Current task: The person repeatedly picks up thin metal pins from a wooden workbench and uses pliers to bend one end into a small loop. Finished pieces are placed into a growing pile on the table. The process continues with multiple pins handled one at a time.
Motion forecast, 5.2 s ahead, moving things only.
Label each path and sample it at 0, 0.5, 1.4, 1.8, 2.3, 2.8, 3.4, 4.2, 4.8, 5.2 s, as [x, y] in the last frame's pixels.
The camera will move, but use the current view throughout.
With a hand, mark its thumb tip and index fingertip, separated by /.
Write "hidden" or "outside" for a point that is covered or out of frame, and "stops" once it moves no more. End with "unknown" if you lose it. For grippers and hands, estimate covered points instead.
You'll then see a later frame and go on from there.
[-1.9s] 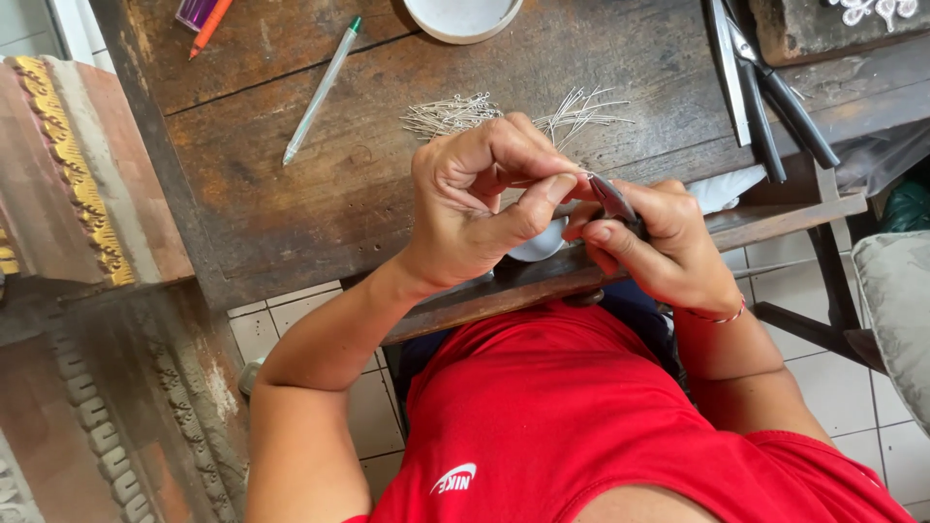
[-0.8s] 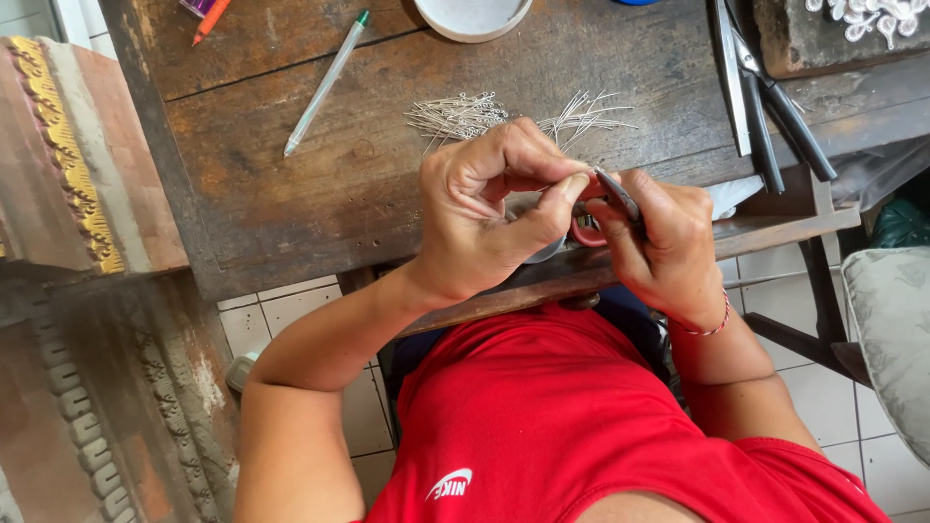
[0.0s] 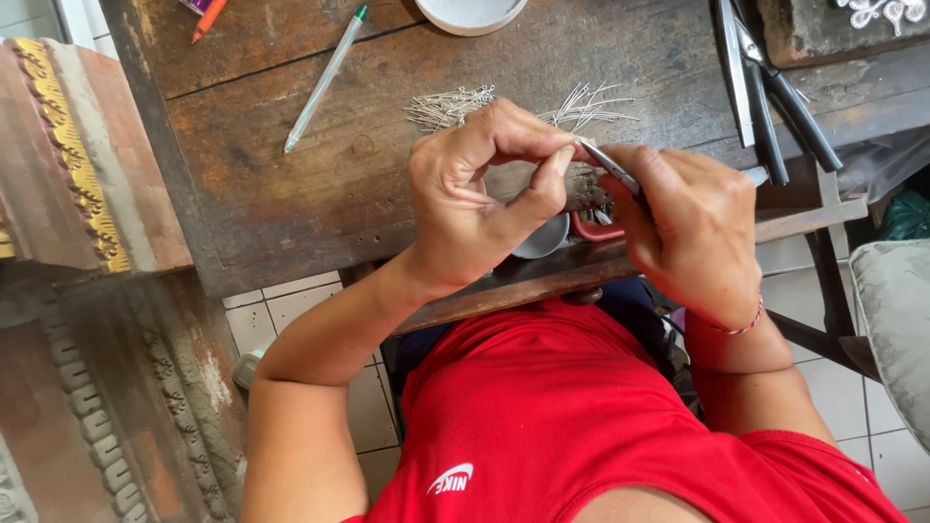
small metal pliers with dark handles: [616, 170] [637, 174] [682, 137] [606, 137] [587, 122] [587, 126] [589, 127] [588, 141] [608, 145] [610, 156]
thin silver wire pin: [575, 162] [564, 165] [532, 126] [506, 95] [530, 91] [531, 94] [523, 97] [534, 101] [536, 111] [558, 127]
left hand: [565, 154]/[565, 152] [580, 170]/[582, 162] [550, 129]/[543, 128] [525, 96]/[517, 98] [519, 91]/[516, 94] [519, 100]/[513, 97] [519, 102]/[512, 98] [531, 122]/[529, 111] [537, 118]/[538, 120] [554, 132]/[558, 128]
right hand: [606, 172]/[600, 150] [631, 147]/[615, 109] [635, 118]/[635, 86] [581, 130]/[578, 99] [608, 112]/[572, 67] [631, 138]/[575, 78] [597, 114]/[568, 67] [575, 144]/[567, 117] [591, 141]/[574, 105] [590, 163]/[580, 122]

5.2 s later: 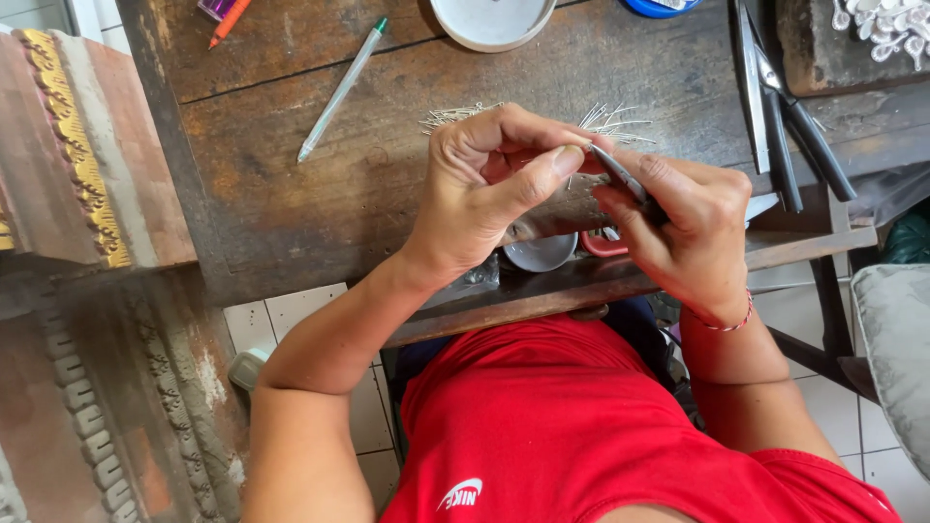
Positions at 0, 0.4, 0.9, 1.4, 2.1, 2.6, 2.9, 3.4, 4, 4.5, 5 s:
small metal pliers with dark handles: [626, 177] [627, 191] [642, 168] [605, 165] [634, 175] [623, 178] [631, 157] [623, 151] [631, 172] [657, 206] [654, 202]
thin silver wire pin: [577, 148] [577, 165] [582, 136] [576, 147] [568, 162] [556, 164] [572, 139] [572, 130] [516, 157] hidden hidden
left hand: [575, 156]/[580, 152] [572, 171]/[575, 169] [568, 145]/[572, 146] [558, 141]/[565, 141] [578, 161]/[582, 157] [575, 167]/[583, 157] [568, 138]/[574, 133] [566, 142]/[567, 137] [515, 153]/[516, 156] [575, 206]/[560, 166] [579, 218]/[572, 202]
right hand: [605, 183]/[598, 143] [601, 205]/[619, 214] [622, 174]/[612, 142] [598, 171]/[594, 148] [648, 155]/[621, 115] [630, 151]/[610, 121] [647, 153]/[617, 96] [609, 148]/[600, 105] [647, 173]/[609, 125] [678, 176]/[643, 142] [680, 188]/[641, 142]

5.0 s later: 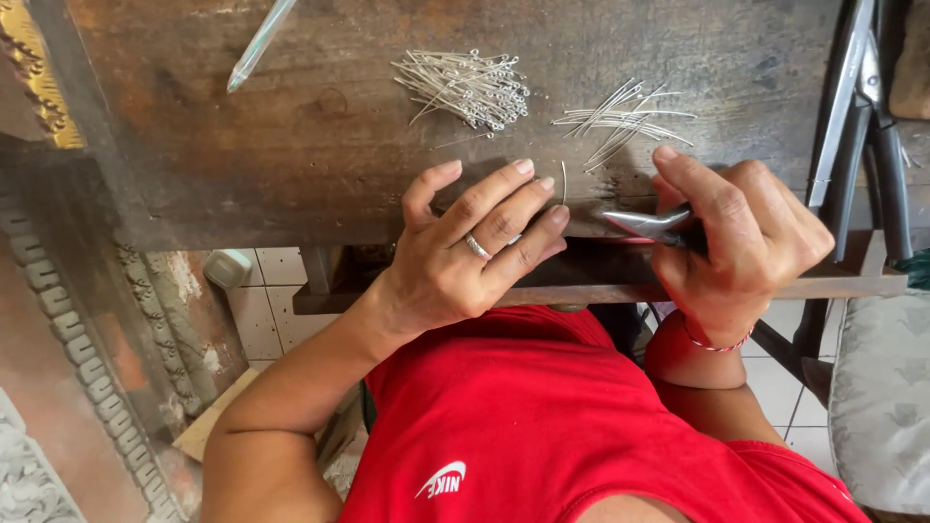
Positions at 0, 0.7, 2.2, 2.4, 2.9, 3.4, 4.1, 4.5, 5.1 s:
small metal pliers with dark handles: [661, 227] [683, 207] [756, 169] [812, 179] [645, 218] [654, 211] [611, 210] [857, 184] [644, 210]
thin silver wire pin: [564, 183] hidden hidden [748, 123] [589, 163] [601, 144] [553, 173] [811, 92] [594, 148]
left hand: [569, 230]/[563, 216] [421, 76]/[454, 104] [563, 191]/[570, 190] [539, 200]/[550, 170] [549, 185]/[571, 190] [553, 226]/[553, 224] [560, 218]/[549, 228] [475, 156]/[450, 183] [580, 205]/[584, 197]
right hand: [697, 213]/[666, 152] [684, 148]/[682, 143] [720, 156]/[721, 116] [754, 178]/[775, 130] [615, 218]/[613, 166] [637, 201]/[631, 160] [651, 201]/[614, 154] [837, 160]/[873, 98] [637, 181]/[639, 145]

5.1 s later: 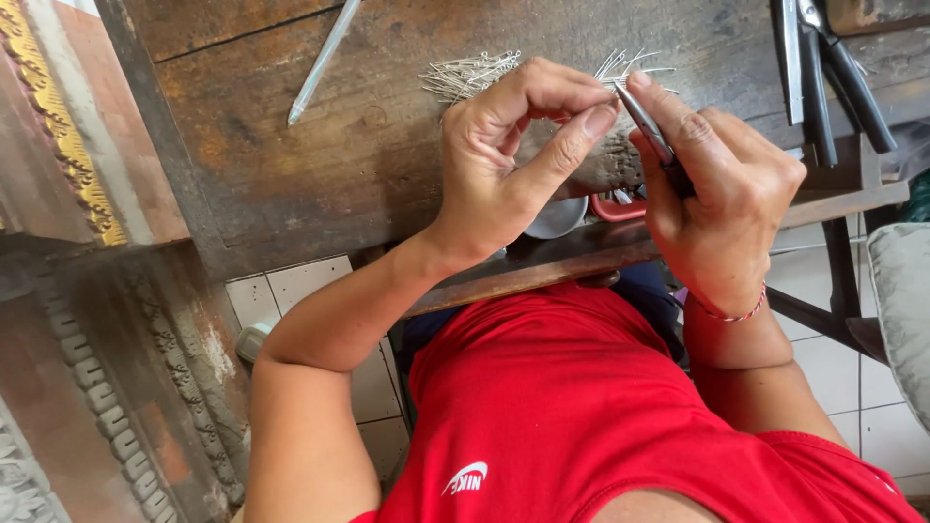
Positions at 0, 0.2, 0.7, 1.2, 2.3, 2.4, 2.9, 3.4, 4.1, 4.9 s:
small metal pliers with dark handles: [654, 137] [683, 143] [645, 176] [648, 180] [639, 179] [637, 179] [652, 193] [646, 192] [615, 188] [654, 151]
thin silver wire pin: [602, 86] [566, 104] [576, 134] [578, 133] [611, 131] [613, 132] [616, 163] [614, 160] [598, 145] [598, 137]
left hand: [603, 121]/[605, 112] [594, 116]/[597, 105] [606, 149]/[604, 136] [603, 143]/[596, 139] [597, 153]/[600, 148] [597, 155]/[600, 151] [608, 170]/[607, 178] [611, 168]/[607, 176] [595, 168]/[600, 159] [599, 141]/[605, 136]
right hand: [642, 117]/[637, 80] [646, 145]/[626, 134] [633, 216]/[591, 226] [636, 218]/[609, 233] [630, 182]/[619, 148] [627, 172]/[628, 144] [619, 219]/[601, 216] [611, 203]/[597, 200] [604, 196]/[604, 193] [668, 150]/[652, 97]

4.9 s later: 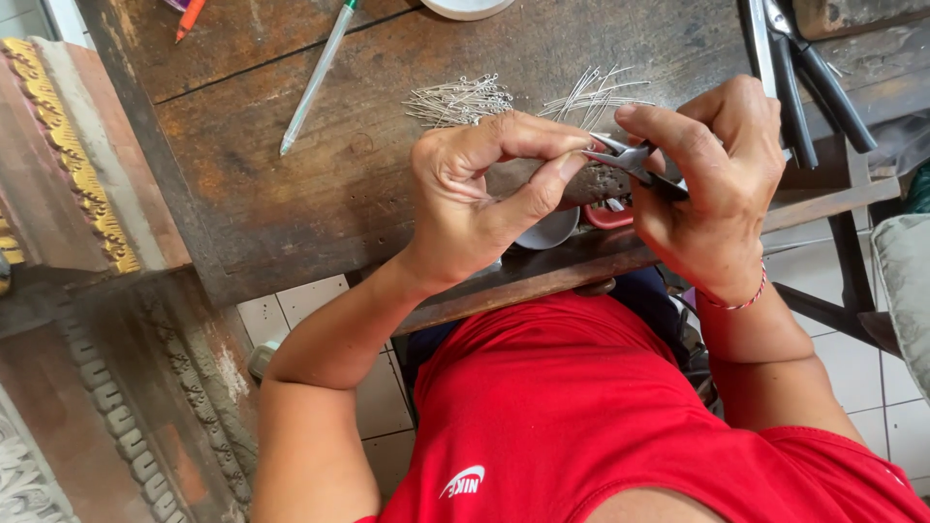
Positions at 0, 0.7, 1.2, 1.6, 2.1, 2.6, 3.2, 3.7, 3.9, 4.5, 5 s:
small metal pliers with dark handles: [636, 163] [670, 137] [625, 149] [646, 137] [632, 164] [758, 130] [581, 203] [599, 195] [611, 196] [609, 209] [605, 201]
thin silver wire pin: [578, 153] [570, 133] [575, 129] [441, 149] hidden hidden hidden hidden hidden hidden hidden
thin silver wire pin: hidden hidden hidden hidden hidden [492, 155] [533, 202] [542, 191] [544, 189] [565, 202] [557, 196]
left hand: [575, 159]/[581, 154] [566, 148]/[572, 139] [569, 150]/[568, 133] [448, 135]/[444, 149] [474, 150]/[451, 139] [490, 167]/[478, 175] [540, 221]/[530, 224] [536, 205]/[524, 200] [535, 208]/[527, 211] [548, 219]/[546, 230] [552, 203]/[544, 216]
right hand: [651, 160]/[630, 111] [653, 121]/[643, 90] [631, 147]/[604, 122] [635, 125]/[622, 102] [654, 171]/[618, 114] [705, 118]/[689, 80] [594, 194]/[565, 173] [584, 201]/[568, 169] [600, 192]/[586, 165] [643, 186]/[595, 171] [629, 185]/[594, 162]

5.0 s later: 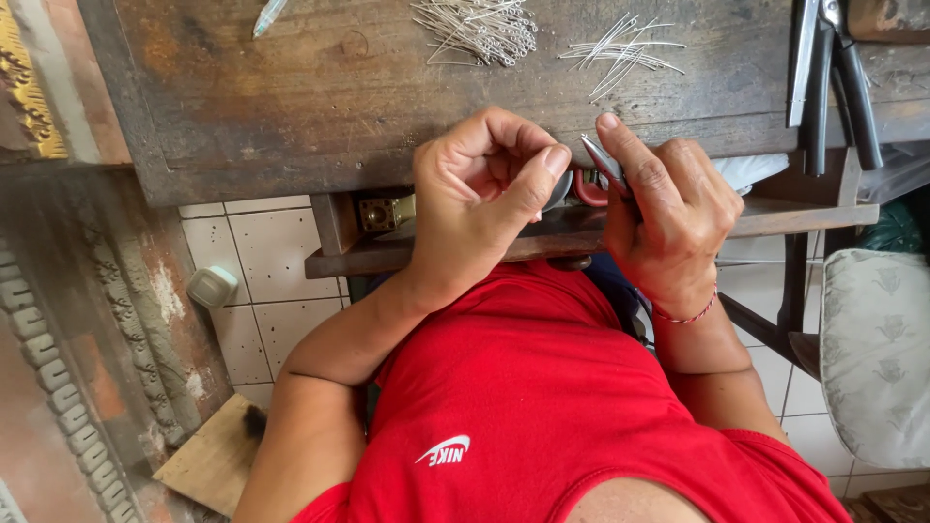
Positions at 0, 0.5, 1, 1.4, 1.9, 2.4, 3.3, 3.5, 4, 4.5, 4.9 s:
small metal pliers with dark handles: [610, 169] [624, 172] [623, 178] [631, 178] [626, 176] [663, 161] [630, 177] [657, 187] [663, 196] [662, 180] [606, 159]
thin silver wire pin: [568, 147] [596, 142] [597, 147] [610, 150] [600, 139] [593, 143] [559, 148] [463, 94] hidden hidden hidden
left hand: [562, 153]/[549, 167] [588, 158]/[594, 147] [594, 163]/[595, 156] [604, 166]/[610, 159] [594, 153]/[607, 150] [584, 152]/[600, 146] [552, 160]/[559, 161] [465, 90]/[467, 92] [462, 59]/[443, 45] [473, 39]/[468, 42] [542, 162]/[542, 179]
right hand: [640, 156]/[609, 122] [649, 161]/[628, 124] [648, 198]/[612, 143] [640, 165]/[628, 133] [621, 185]/[605, 151] [677, 163]/[662, 117] [669, 173]/[639, 115] [692, 171]/[665, 133] [686, 164]/[670, 138] [685, 141]/[670, 122] [592, 150]/[592, 108]

